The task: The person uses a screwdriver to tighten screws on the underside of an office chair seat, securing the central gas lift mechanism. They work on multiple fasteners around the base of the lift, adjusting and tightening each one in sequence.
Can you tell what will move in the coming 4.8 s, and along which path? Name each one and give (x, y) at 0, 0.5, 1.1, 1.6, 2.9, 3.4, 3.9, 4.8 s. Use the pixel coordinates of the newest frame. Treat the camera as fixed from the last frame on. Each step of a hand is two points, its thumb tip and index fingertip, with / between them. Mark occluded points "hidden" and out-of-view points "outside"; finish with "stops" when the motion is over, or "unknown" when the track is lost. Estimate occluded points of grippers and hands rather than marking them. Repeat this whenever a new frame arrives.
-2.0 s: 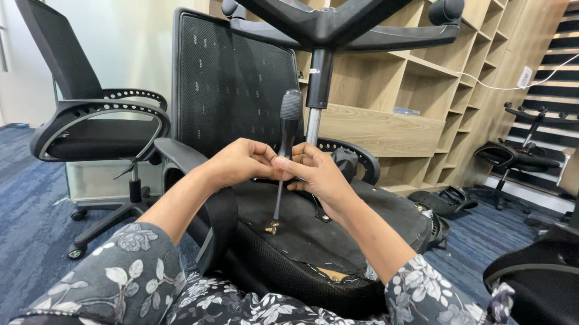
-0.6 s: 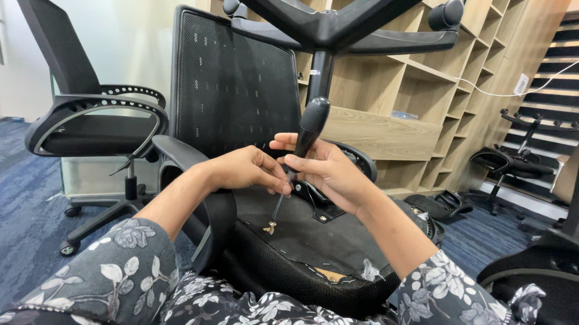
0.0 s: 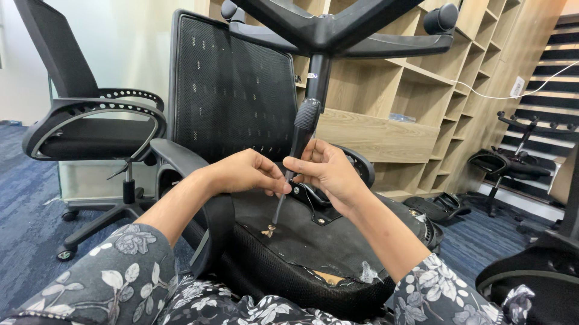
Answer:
left hand: (285, 191)/(283, 192) (284, 190)/(286, 193) (286, 190)/(284, 192) (287, 189)/(282, 186) (288, 186)/(287, 188) (286, 187)/(288, 188) (285, 193)/(282, 189) (282, 209)/(289, 204)
right hand: (290, 160)/(297, 155) (297, 157)/(291, 143) (299, 154)/(289, 139) (292, 155)/(297, 148) (299, 156)/(289, 143) (293, 158)/(285, 147) (279, 165)/(280, 155) (285, 166)/(280, 151)

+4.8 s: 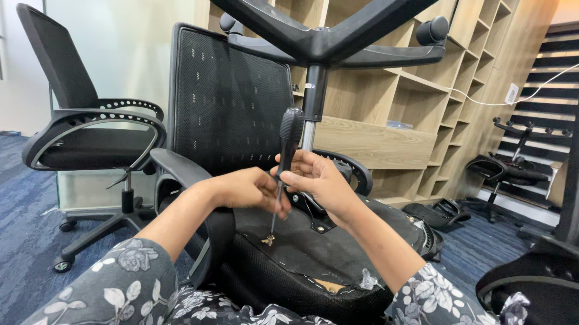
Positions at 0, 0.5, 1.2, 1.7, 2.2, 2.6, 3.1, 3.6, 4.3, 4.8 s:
black-handled screwdriver: (284, 169) (287, 166) (286, 165) (287, 164) (294, 167) (289, 164) (296, 167) stops
left hand: (281, 216)/(288, 212) (268, 239)/(266, 228) (266, 248)/(264, 235) (266, 250)/(263, 237) (267, 249)/(269, 238) (267, 249)/(265, 236) stops
right hand: (283, 174)/(279, 160) (286, 168)/(279, 157) (284, 173)/(279, 159) (280, 174)/(276, 163) (282, 170)/(282, 165) (284, 162)/(289, 163) (291, 162)/(291, 157) (295, 163)/(293, 152) (293, 157)/(299, 136) (299, 156)/(298, 136)

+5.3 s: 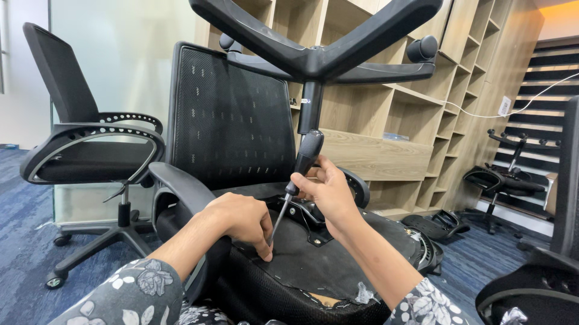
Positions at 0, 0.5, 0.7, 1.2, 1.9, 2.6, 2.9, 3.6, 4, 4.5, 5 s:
right hand: (295, 176)/(299, 159) (294, 176)/(305, 154) (294, 176)/(299, 160) (291, 170)/(299, 150) (291, 169)/(302, 148) (288, 174)/(296, 156) (294, 170)/(303, 150) (292, 169)/(309, 151) (294, 169)/(297, 160) (294, 173)/(313, 147) (299, 166)/(313, 142)

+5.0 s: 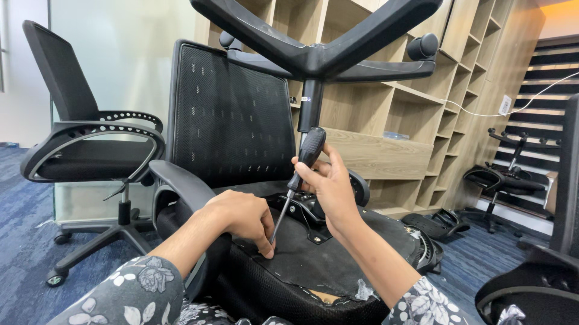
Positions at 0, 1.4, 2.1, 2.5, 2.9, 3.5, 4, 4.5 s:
right hand: (299, 164)/(313, 140) (296, 164)/(305, 145) (296, 167)/(304, 151) (304, 158)/(307, 148) (311, 162)/(315, 141) (311, 158)/(320, 137) (308, 164)/(335, 140) (291, 182)/(311, 157)

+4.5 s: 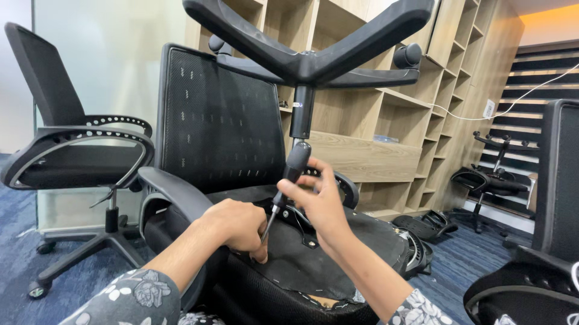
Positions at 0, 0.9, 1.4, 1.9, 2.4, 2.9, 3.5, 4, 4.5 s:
black-handled screwdriver: (285, 189) (297, 184) (297, 183) (300, 187) (298, 184) (304, 188) (301, 188) stops
right hand: (284, 187)/(304, 162) (284, 188)/(292, 175) (282, 189)/(292, 178) (290, 187)/(295, 179) (286, 187)/(290, 180) (295, 189)/(294, 186) (291, 189)/(293, 185) stops

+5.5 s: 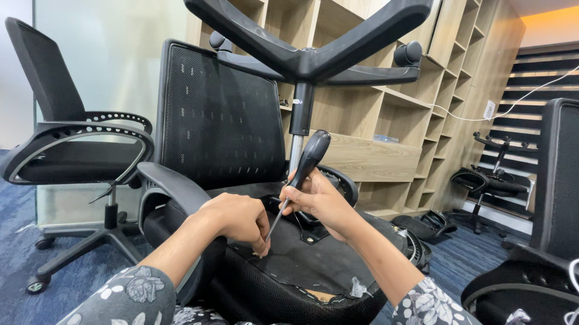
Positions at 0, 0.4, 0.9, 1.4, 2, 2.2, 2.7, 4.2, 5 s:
right hand: (287, 188)/(289, 179) (294, 192)/(293, 167) (290, 193)/(289, 171) (282, 196)/(291, 189) (287, 187)/(286, 190) (290, 178)/(288, 185) (291, 184)/(293, 164) (293, 186)/(284, 179) (287, 189)/(276, 179)

